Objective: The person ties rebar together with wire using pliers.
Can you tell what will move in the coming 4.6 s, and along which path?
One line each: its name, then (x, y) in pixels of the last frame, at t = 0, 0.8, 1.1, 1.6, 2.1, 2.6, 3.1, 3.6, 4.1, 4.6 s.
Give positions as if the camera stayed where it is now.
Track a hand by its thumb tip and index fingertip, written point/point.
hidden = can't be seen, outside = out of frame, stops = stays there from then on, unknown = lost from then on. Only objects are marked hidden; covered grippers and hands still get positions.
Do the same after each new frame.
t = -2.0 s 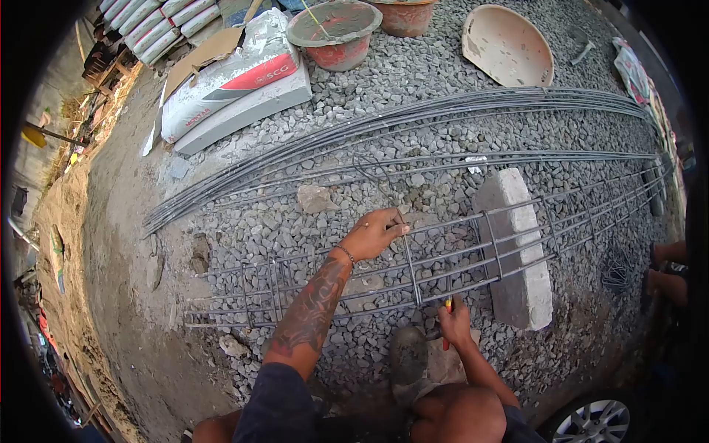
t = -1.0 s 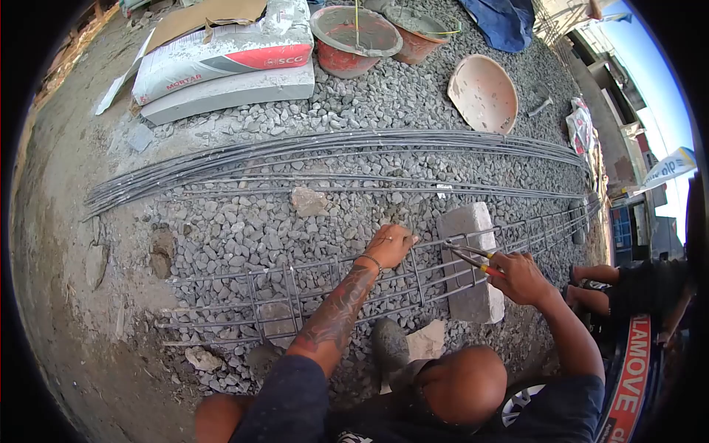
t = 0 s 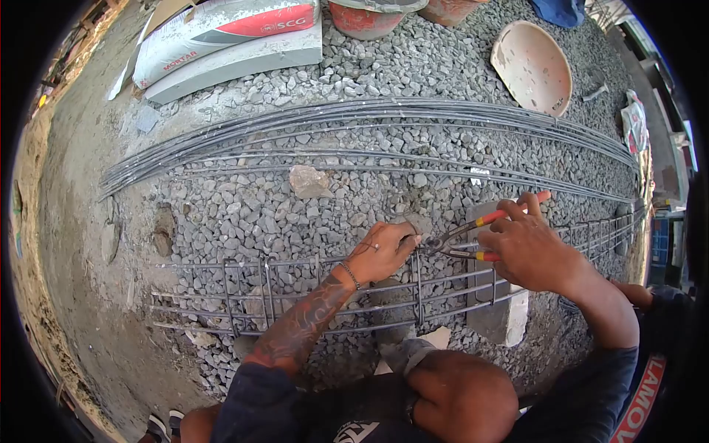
orange-handled pliers: (479, 238) (467, 225) (461, 218) (450, 192) (452, 201) (457, 199) (422, 178) (406, 179) (454, 183) (452, 183)
left hand: (419, 240)/(414, 239) (418, 240)/(415, 238) (427, 244)/(418, 232) (470, 218)/(462, 218) (467, 221)/(454, 216) (465, 230)/(453, 210) (432, 187)/(427, 194) (418, 191)/(414, 202) (468, 201)/(452, 214) (467, 203)/(455, 211)
right hand: (499, 260)/(492, 243) (491, 237)/(489, 221) (486, 209)/(484, 187) (506, 169)/(484, 126) (447, 120)/(453, 152) (525, 136)/(471, 167) (409, 107)/(412, 134) (387, 126)/(392, 147) (492, 128)/(471, 132) (490, 127)/(470, 134)

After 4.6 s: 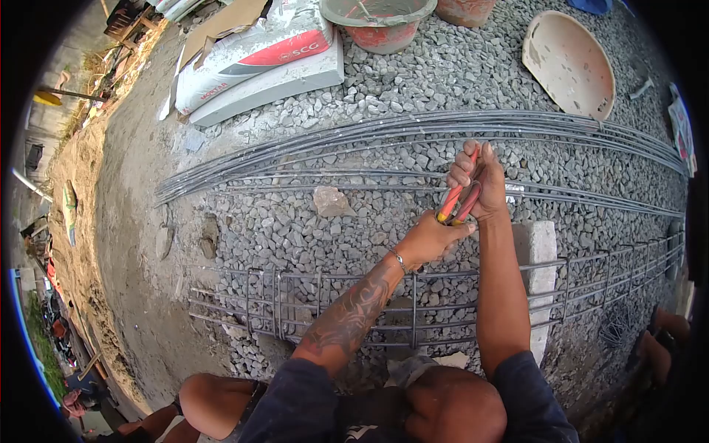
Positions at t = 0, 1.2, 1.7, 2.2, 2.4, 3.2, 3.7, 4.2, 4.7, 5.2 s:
orange-handled pliers: (454, 208) (446, 204) (433, 217) (436, 220) (432, 218) (433, 213) (426, 219) (409, 200) (236, 144) (245, 270)
bunch of thin tie wire: hidden hidden (432, 242) (459, 215) (440, 199) (453, 236) (427, 204) (384, 197) (200, 138) (218, 278)
left hand: (473, 229)/(460, 238) (454, 210)/(432, 200) (451, 229)/(429, 224) (456, 221)/(437, 218) (450, 221)/(421, 204) (456, 252)/(451, 225) (449, 232)/(423, 212) (431, 206)/(410, 214) (272, 152)/(256, 152) (244, 284)/(234, 271)
right hand: (495, 143)/(474, 153) (470, 122)/(440, 148) (478, 120)/(428, 147) (489, 109)/(426, 145) (463, 112)/(437, 143) (472, 121)/(429, 177) (419, 134)/(408, 163) (393, 122)/(393, 106) (335, 189)/(346, 174) (284, 315)/(297, 305)

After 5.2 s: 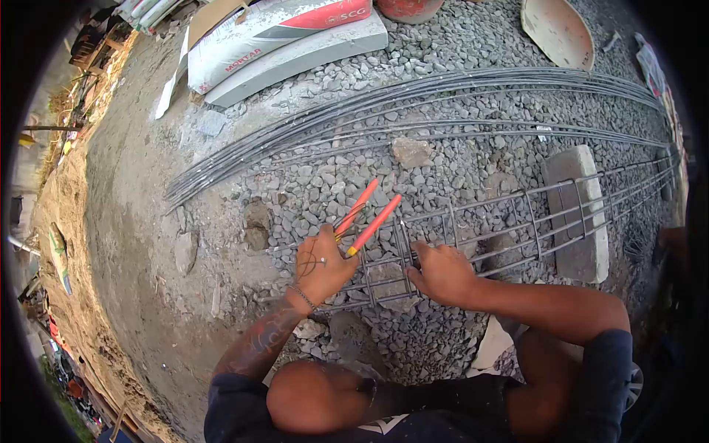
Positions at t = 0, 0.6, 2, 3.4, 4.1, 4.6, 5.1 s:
orange-handled pliers: (357, 230) (190, 197) (444, 223) (562, 228) stops
bunch of thin tie wire: (310, 255) (169, 190) (435, 226) (473, 164) (456, 201) (466, 209) (424, 256)
left hand: (350, 252)/(331, 240) (206, 219)/(196, 218) (456, 246)/(433, 245) (466, 148)/(488, 177) (459, 163)/(467, 190) (472, 170)/(478, 199) (457, 242)/(437, 266)
right hand: (413, 270)/(422, 256) (369, 266)/(379, 253) (496, 256)/(503, 239) (540, 261)/(541, 245) (526, 267)/(520, 269) (536, 257)/(532, 258) (567, 273)/(569, 273)

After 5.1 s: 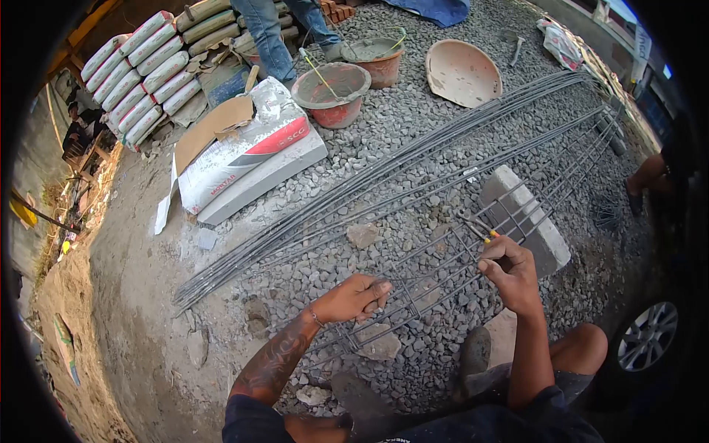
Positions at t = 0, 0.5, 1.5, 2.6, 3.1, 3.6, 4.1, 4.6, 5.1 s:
bunch of thin tie wire: (368, 295) (372, 307) (378, 328) (382, 341) (382, 336) (383, 334) (389, 330) (390, 332) (385, 322)
left hand: (386, 278)/(382, 300) (435, 364)/(430, 366) (412, 316)/(408, 304) (418, 332)/(418, 322) (407, 325)/(395, 324) (406, 327)/(399, 320) (406, 320)/(400, 319) (403, 317)/(394, 317) (409, 312)/(402, 305)
right hand: (479, 265)/(481, 264) (490, 289)/(490, 287) (429, 321)/(426, 321) (420, 322)/(421, 320) (415, 318)/(419, 318) stops

